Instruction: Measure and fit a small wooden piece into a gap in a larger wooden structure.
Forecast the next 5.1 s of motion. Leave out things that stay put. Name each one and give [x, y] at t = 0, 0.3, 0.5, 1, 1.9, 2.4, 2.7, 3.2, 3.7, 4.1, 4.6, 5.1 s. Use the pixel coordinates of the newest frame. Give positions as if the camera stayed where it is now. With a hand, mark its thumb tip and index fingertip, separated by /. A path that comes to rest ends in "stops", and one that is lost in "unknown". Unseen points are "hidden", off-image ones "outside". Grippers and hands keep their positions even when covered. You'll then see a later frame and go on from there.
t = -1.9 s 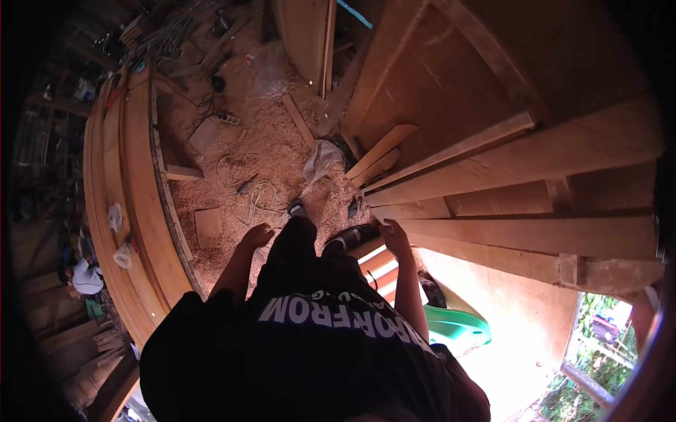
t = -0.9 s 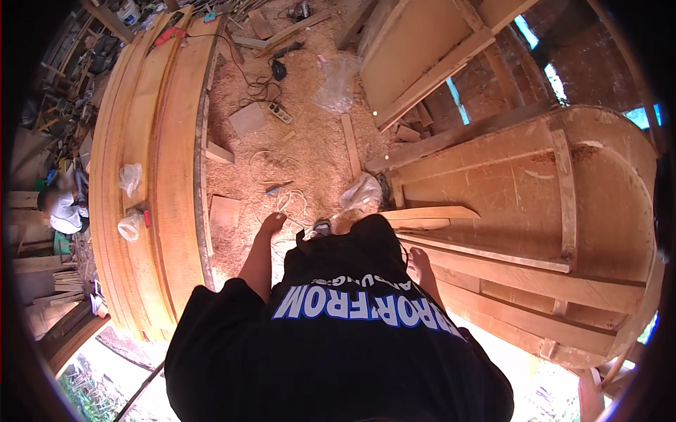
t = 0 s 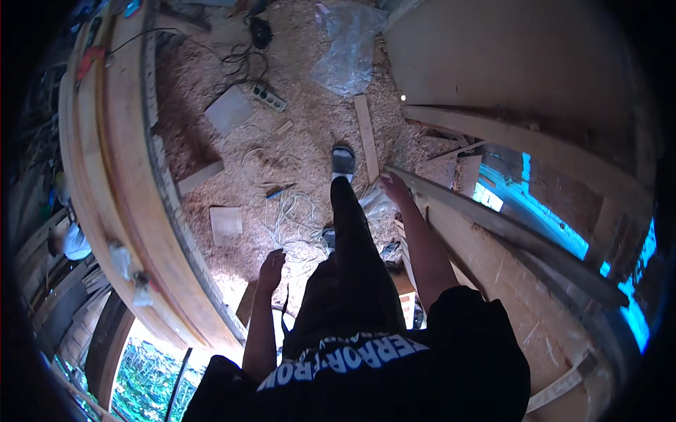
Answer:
short light wooden slat: [367, 137] [367, 137] [367, 137] [372, 141] [358, 148] [330, 139] [271, 233] [335, 412] [378, 378] [359, 375] [364, 379] [359, 362]
left hand: [282, 256]/[282, 251] [295, 221]/[297, 215] [297, 238]/[298, 231] [288, 237]/[289, 235] [261, 187]/[265, 176] [203, 231]/[253, 200] [253, 310]/[328, 324] outside [371, 394]/[384, 394] [351, 387]/[366, 389] [356, 385]/[367, 387] [362, 370]/[372, 368]
right hand: [379, 179]/[382, 174] [363, 130]/[367, 127] [357, 126]/[368, 116] [362, 131]/[378, 122] [341, 153]/[365, 132] [298, 183]/[308, 112] [295, 239]/[310, 169] [392, 368]/[420, 355] [368, 383]/[380, 382] [355, 384]/[364, 383] [359, 389]/[370, 391] [364, 380]/[374, 380]

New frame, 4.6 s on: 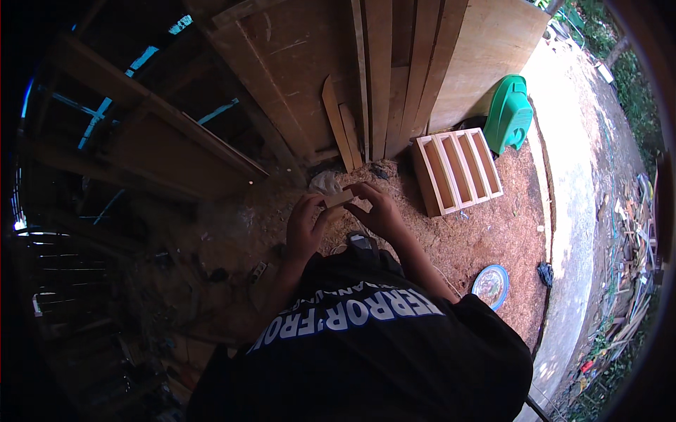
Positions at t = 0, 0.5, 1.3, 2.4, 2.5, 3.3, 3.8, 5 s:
short light wooden slat: [337, 200] [306, 210] [336, 158] [348, 149] [348, 151] [379, 146] [371, 134] [368, 139]
left hand: [329, 211]/[325, 199] [294, 209]/[291, 200] [234, 180]/[236, 177] [304, 227]/[306, 227] [307, 226]/[309, 227] [321, 200]/[323, 200] [336, 211]/[338, 212] [338, 216]/[339, 217]
right hand: [350, 205]/[350, 191] [325, 203]/[323, 192] [366, 139]/[366, 135] [353, 144]/[352, 142] [354, 145]/[352, 142] [395, 146]/[394, 142] [382, 133]/[382, 128] [376, 139]/[386, 129]

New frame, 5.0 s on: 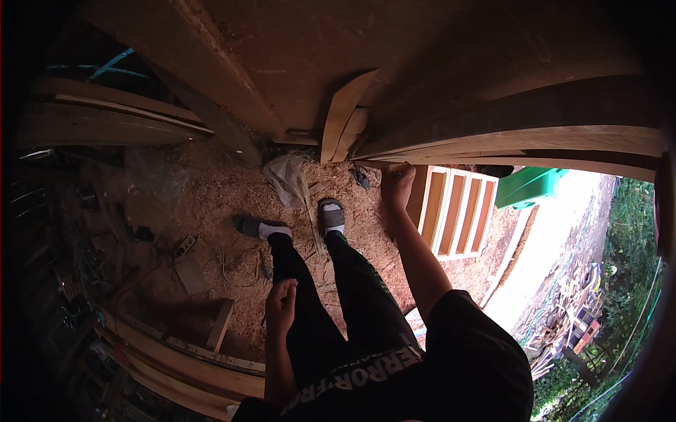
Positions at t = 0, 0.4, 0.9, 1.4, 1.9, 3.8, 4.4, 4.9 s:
short light wooden slat: [374, 165] [357, 171] [347, 152] [344, 149] [347, 154] [344, 145] [344, 145] hidden
left hand: [293, 287]/[294, 281] [293, 285]/[294, 280] [287, 285]/[288, 280] [280, 283]/[281, 278] [267, 283]/[269, 277] [243, 287]/[241, 282] [295, 337]/[298, 341] [224, 310]/[233, 310]
right hand: [385, 167]/[406, 161] [365, 174]/[385, 162] [343, 155]/[365, 143] [356, 142]/[357, 129] [361, 144]/[354, 140] [396, 256]/[395, 255] [357, 190]/[359, 194] [284, 194]/[290, 191]

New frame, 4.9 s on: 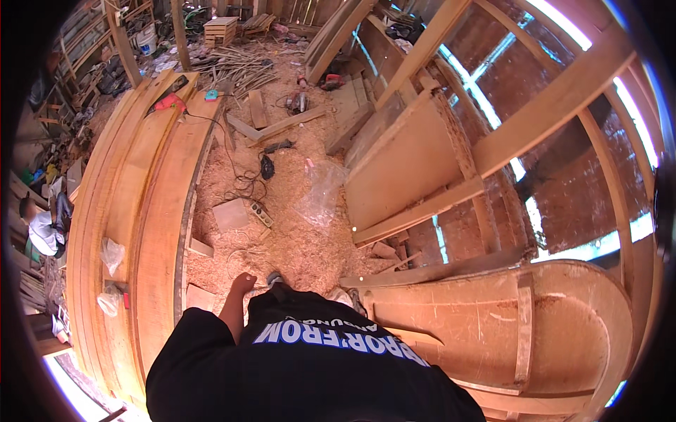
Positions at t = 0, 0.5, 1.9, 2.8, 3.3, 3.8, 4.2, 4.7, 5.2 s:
thick weathered wooden block: [243, 128] [243, 128] [243, 128] [243, 128] [243, 128] [243, 127] [252, 115] [266, 101] [286, 85]
left hand: [256, 278]/[251, 283] [227, 294]/[226, 303] [266, 189]/[264, 198] [246, 176]/[249, 184] [297, 175]/[298, 181] [275, 170]/[275, 174] [280, 159]/[280, 160] [276, 95]/[273, 95] [278, 81]/[273, 84]
right hand: [363, 321]/[363, 323] [356, 290]/[355, 293] [374, 174]/[373, 178] [344, 103]/[345, 107] [276, 113]/[279, 114] [253, 147]/[260, 139] [271, 135]/[274, 129] [272, 109]/[281, 111] [287, 80]/[295, 82]

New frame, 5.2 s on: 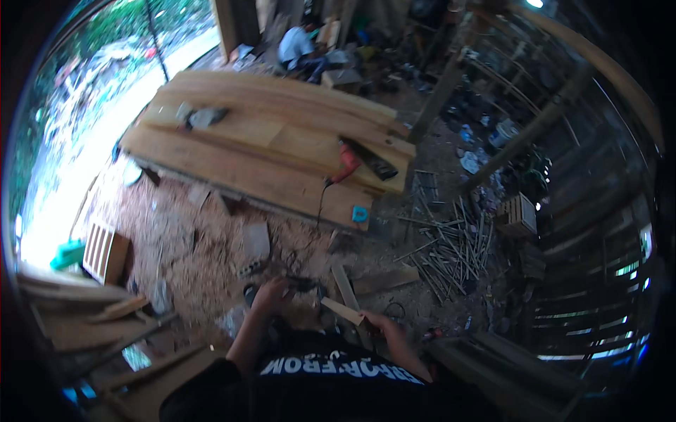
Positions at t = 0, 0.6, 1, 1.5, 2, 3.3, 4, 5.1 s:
thick weathered wooden block: [343, 311] [294, 257] [248, 199] [245, 165] [238, 137] [199, 130] [190, 146] [65, 196]
left hand: [293, 292]/[293, 285] [236, 268]/[236, 262] [195, 235]/[196, 229] [166, 239]/[166, 235] [195, 183]/[194, 178] [211, 143]/[199, 143] [145, 180]/[147, 177] [82, 228]/[81, 236]
right hand: [359, 314]/[360, 325] [316, 261]/[331, 271] [259, 182]/[270, 202] [243, 138]/[258, 155] [226, 108]/[245, 118] [197, 117]/[187, 110] [164, 112]/[166, 127] [59, 186]/[64, 196]

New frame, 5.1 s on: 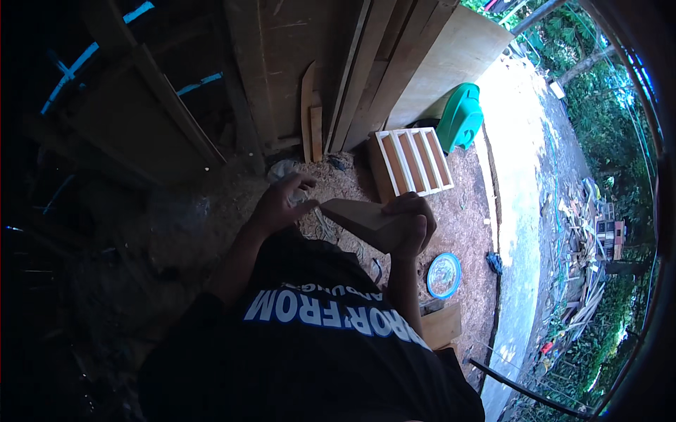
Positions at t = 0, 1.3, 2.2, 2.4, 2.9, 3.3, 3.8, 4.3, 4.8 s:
thick weathered wooden block: [368, 220] [376, 129] [348, 115] [343, 116] [345, 115] [352, 127] [360, 137] [357, 127] [364, 119]
left hand: [313, 196]/[311, 180] [354, 141]/[351, 126] [326, 248]/[324, 259] [354, 265]/[360, 277] [319, 242]/[318, 253] [322, 243]/[320, 254] [325, 249]/[324, 259] [323, 244]/[322, 255] [322, 241]/[319, 251]
right hand: [422, 218]/[396, 211] [392, 129]/[391, 115] [359, 114]/[358, 107] [354, 116]/[351, 108] [356, 111]/[354, 106] [365, 131]/[361, 126] [375, 137]/[368, 132] [371, 128]/[366, 123] [382, 120]/[378, 114]

